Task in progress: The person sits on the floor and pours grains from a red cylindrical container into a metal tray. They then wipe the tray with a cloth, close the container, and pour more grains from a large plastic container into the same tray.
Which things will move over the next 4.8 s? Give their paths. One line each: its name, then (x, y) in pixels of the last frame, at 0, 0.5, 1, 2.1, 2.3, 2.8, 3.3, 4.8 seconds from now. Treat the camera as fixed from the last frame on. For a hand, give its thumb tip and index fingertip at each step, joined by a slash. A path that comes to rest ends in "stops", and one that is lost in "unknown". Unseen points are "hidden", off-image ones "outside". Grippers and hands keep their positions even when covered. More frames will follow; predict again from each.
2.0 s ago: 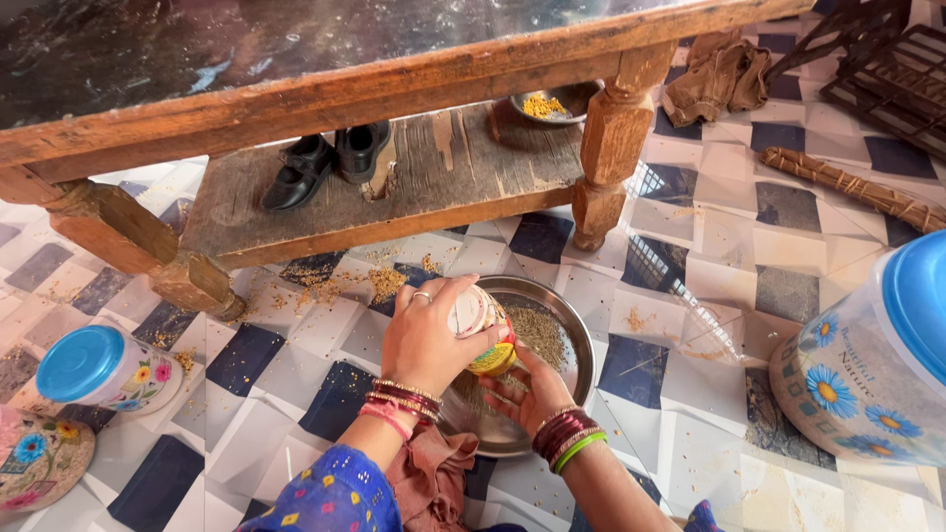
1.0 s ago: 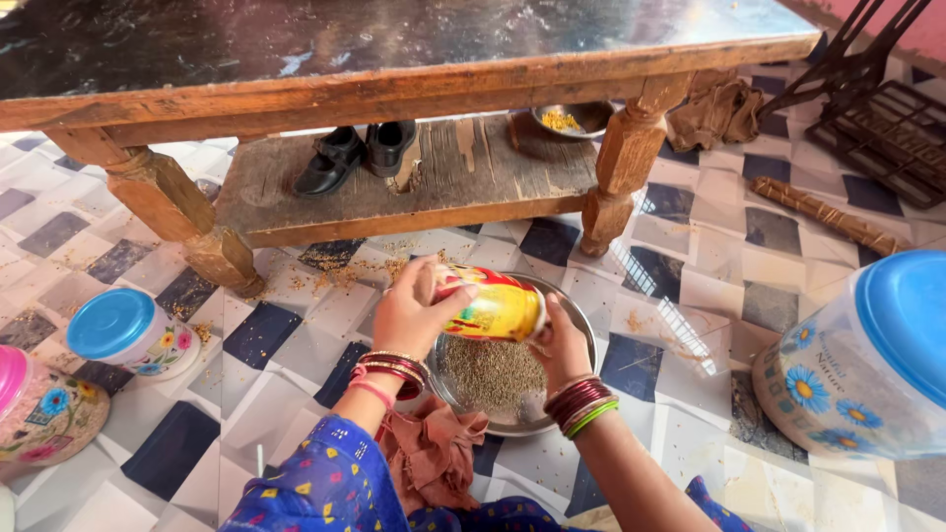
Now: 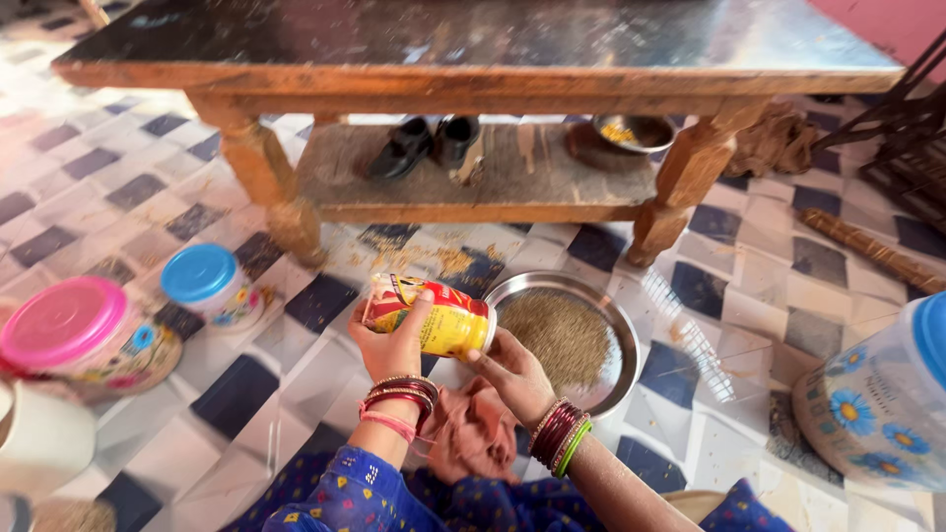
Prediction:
red and yellow jar: (429, 316) (351, 339) (384, 337) (430, 321) (417, 327) (412, 311) stops
pink cloth: (473, 432) (449, 412) (483, 287) (490, 339) (482, 343) hidden hidden (465, 352)
left hand: (423, 290)/(370, 292) (317, 318)/(298, 338) (346, 309)/(344, 327) (386, 282)/(398, 286) (375, 271)/(384, 274) (381, 257)/(372, 260) (359, 263)/(366, 271) (388, 258)/(348, 249)
right hand: (473, 352)/(472, 330) (456, 423)/(464, 410) (469, 334)/(479, 319) (420, 383)/(418, 352) (421, 387)/(429, 371) (415, 381)/(411, 351) (416, 369)/(424, 341) (406, 378)/(423, 355)

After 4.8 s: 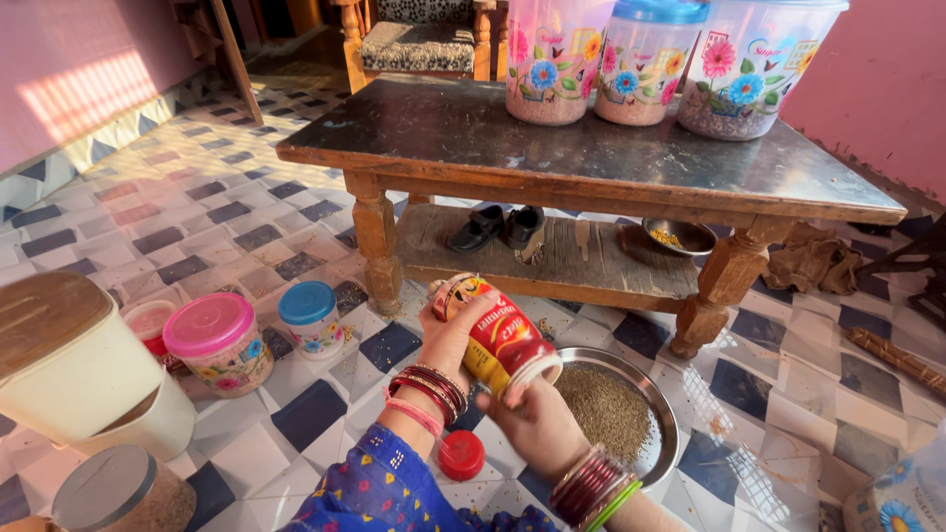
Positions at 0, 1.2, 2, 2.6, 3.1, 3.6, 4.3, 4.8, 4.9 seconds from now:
red and yellow jar: (497, 334) (495, 324) (500, 330) (500, 335) (499, 339) (504, 338) (461, 324) (531, 368) (538, 369)
pink cloth: (529, 384) (537, 363) (537, 367) hidden hidden hidden (566, 383) (560, 289) (576, 284)
left hand: (491, 293)/(452, 288) (481, 291)/(452, 295) (487, 288)/(468, 289) (491, 289)/(460, 294) (495, 297)/(462, 296) (496, 296)/(469, 290) (460, 285)/(413, 275) (530, 325)/(509, 296) (535, 326)/(511, 294)
right hand: (486, 392)/(500, 376) (502, 367)/(491, 358) (496, 381)/(502, 382) (492, 402)/(500, 384) (502, 411)/(514, 406) (500, 417)/(510, 400) (614, 393)/(603, 374) (553, 289)/(564, 261) (562, 277)/(557, 265)

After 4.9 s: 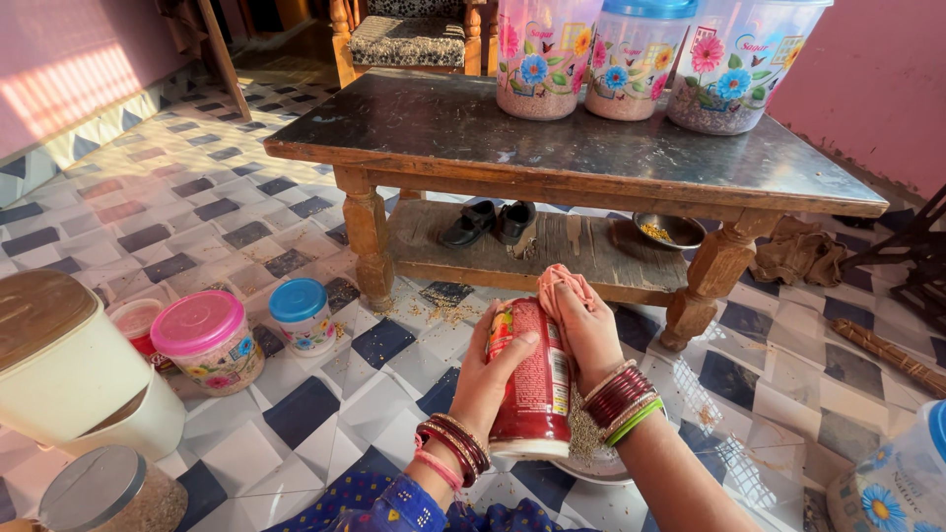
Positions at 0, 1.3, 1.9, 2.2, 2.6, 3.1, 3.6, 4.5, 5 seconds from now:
red and yellow jar: (528, 378) (528, 371) (501, 404) (516, 409) (527, 427) (492, 417) (486, 368) (507, 392) (508, 402)
pink cloth: (565, 293) (576, 335) (547, 351) (556, 327) (533, 330) (508, 344) (506, 398) (549, 360) (542, 357)
left hand: (524, 335)/(501, 303) (545, 416)/(579, 363) (515, 298)/(507, 323) (473, 298)/(478, 341) (482, 305)/(491, 355) (466, 290)/(477, 338) (454, 286)/(461, 327) (459, 286)/(463, 329) (469, 286)/(469, 330)
right hand: (551, 286)/(546, 273) (566, 343)/(532, 354) (543, 361)/(538, 332) (548, 354)/(546, 326) (539, 331)/(533, 311) (528, 345)/(524, 316) (495, 417)/(515, 382) (545, 349)/(518, 366) (551, 342)/(524, 388)

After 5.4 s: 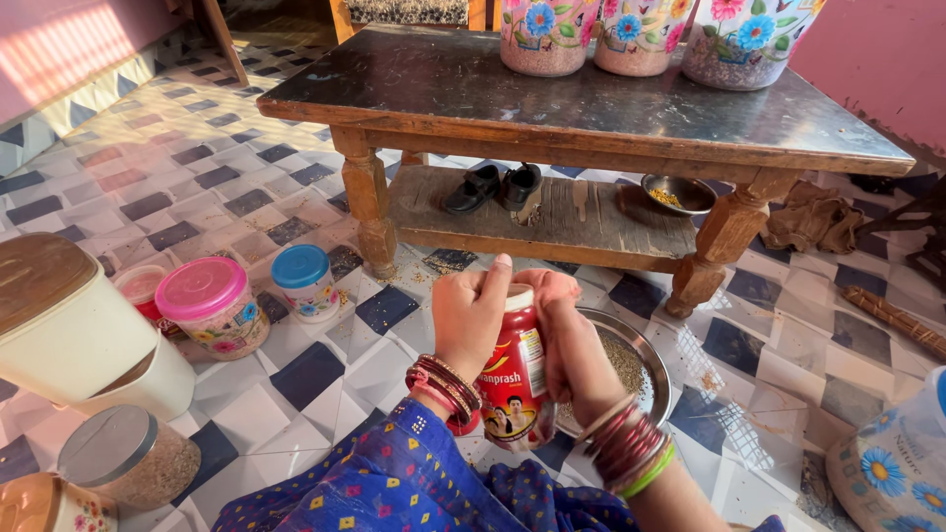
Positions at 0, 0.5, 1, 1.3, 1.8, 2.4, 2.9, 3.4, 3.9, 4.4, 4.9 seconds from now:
red and yellow jar: (513, 369) (517, 386) (508, 387) (505, 379) (506, 360) (503, 326) (510, 355) (523, 411) (520, 417) (524, 406) (531, 400)
pink cloth: (550, 293) (551, 312) (540, 328) (547, 347) (561, 373) (528, 356) (525, 337) (532, 336) (533, 342) (558, 334) (568, 327)
left hand: (504, 257)/(507, 292) (506, 271)/(507, 306) (502, 266)/(499, 311) (492, 265)/(501, 295) (477, 258)/(478, 293) (476, 250)/(478, 281) (486, 260)/(493, 302) (507, 279)/(500, 320) (506, 276)/(502, 326) (488, 264)/(489, 312) (498, 253)/(497, 306)
right hand: (549, 295)/(547, 283) (550, 309)/(535, 305) (540, 311)/(524, 308) (537, 308)/(513, 340) (542, 346)/(530, 342) (523, 345)/(523, 336) (515, 332)/(519, 311) (530, 310)/(522, 304) (532, 316)/(526, 300) (528, 297)/(511, 307) (530, 294)/(513, 315)

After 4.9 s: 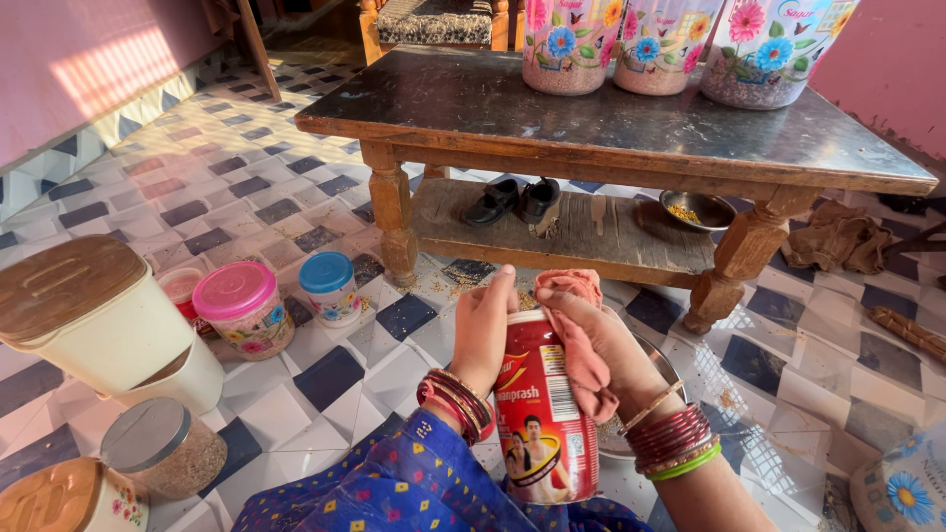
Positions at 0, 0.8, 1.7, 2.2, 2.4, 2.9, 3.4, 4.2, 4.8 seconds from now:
red and yellow jar: (541, 408) (534, 410) (519, 406) (526, 413) (522, 426) (522, 414) (515, 411) (527, 413) (497, 324)
pink cloth: (578, 337) (557, 338) (543, 341) (560, 341) (533, 348) (556, 342) (551, 341) (569, 348) (483, 369)
left hand: (511, 265)/(509, 316) (502, 272)/(504, 324) (484, 259)/(485, 323) (478, 259)/(489, 328) (498, 275)/(493, 335) (486, 257)/(490, 329) (492, 262)/(487, 330) (490, 271)/(490, 322) (493, 307)/(499, 311)
right hand: (541, 304)/(524, 325) (535, 305)/(531, 311) (527, 300)/(522, 311) (525, 307)/(514, 325) (530, 306)/(530, 307) (524, 302)/(507, 312) (524, 308)/(512, 314) (548, 304)/(530, 306) (485, 393)/(499, 336)

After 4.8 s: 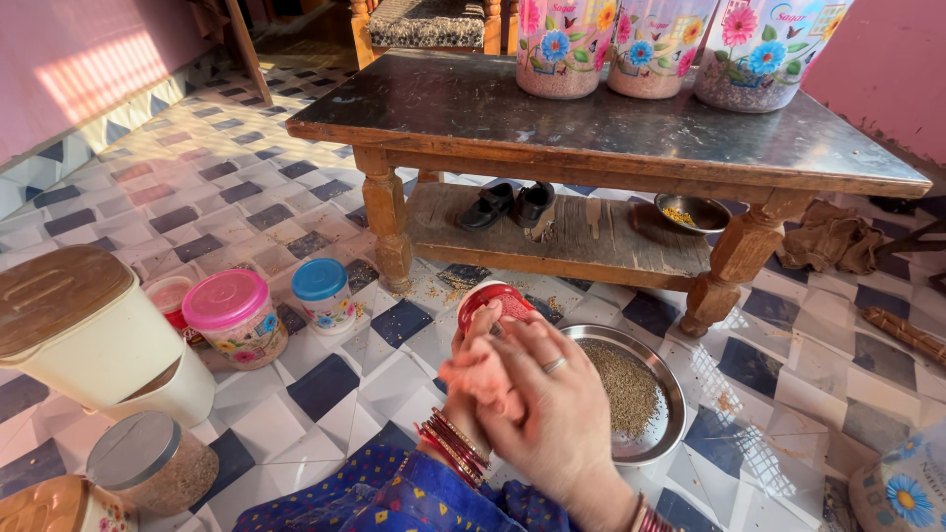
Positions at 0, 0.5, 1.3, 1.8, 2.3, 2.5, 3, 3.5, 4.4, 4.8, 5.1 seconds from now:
red and yellow jar: (498, 325) (495, 344) (524, 361) (453, 357) (536, 372) (553, 372) (573, 395) (580, 402) stops
pink cloth: (485, 372) (538, 380) (568, 312) (511, 370) (496, 394) stops
round steel tray: (610, 393) (610, 393) (610, 393) (610, 393) (609, 400) (598, 412) (597, 422) stops
left hand: (494, 308)/(501, 312) (472, 311)/(462, 333) (505, 309)/(499, 300) (450, 307)/(425, 305) (561, 364)/(516, 331) (577, 381)/(537, 335) (588, 419)/(558, 361) (592, 431)/(569, 368) stops
right hand: (488, 397)/(501, 339) (546, 385)/(555, 354) (557, 281)/(530, 284) (508, 352)/(511, 358) (563, 447)/(569, 454) (583, 408)/(596, 404) (602, 412)/(610, 414) (632, 344)/(622, 361) (615, 401)/(611, 417) (641, 347)/(634, 363) (641, 356)/(631, 371)

